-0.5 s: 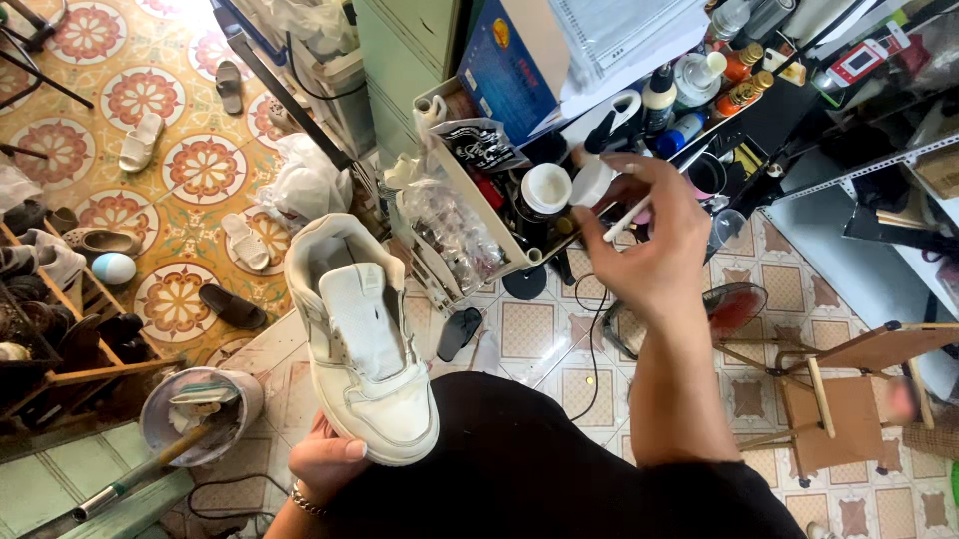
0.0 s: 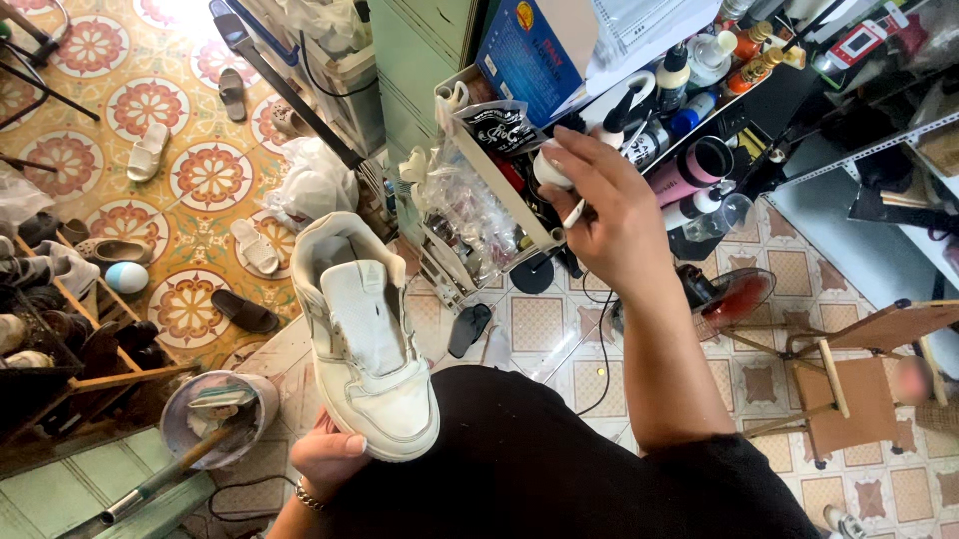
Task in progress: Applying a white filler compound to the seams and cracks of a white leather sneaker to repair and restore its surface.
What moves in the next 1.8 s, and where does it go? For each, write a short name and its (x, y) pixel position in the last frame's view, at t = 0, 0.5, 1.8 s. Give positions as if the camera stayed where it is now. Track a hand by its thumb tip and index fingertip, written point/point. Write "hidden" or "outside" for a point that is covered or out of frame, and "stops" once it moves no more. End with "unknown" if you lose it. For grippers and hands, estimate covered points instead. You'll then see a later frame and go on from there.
white leather sneaker: (364, 338) (341, 359) (332, 365)
thin white brush: (599, 180) (589, 195) (579, 232)
left hand: (354, 442)/(376, 369) (324, 469)/(355, 373) (304, 475)/(336, 379)
right hand: (545, 186)/(545, 151) (546, 181)/(548, 148) (527, 224)/(531, 195)

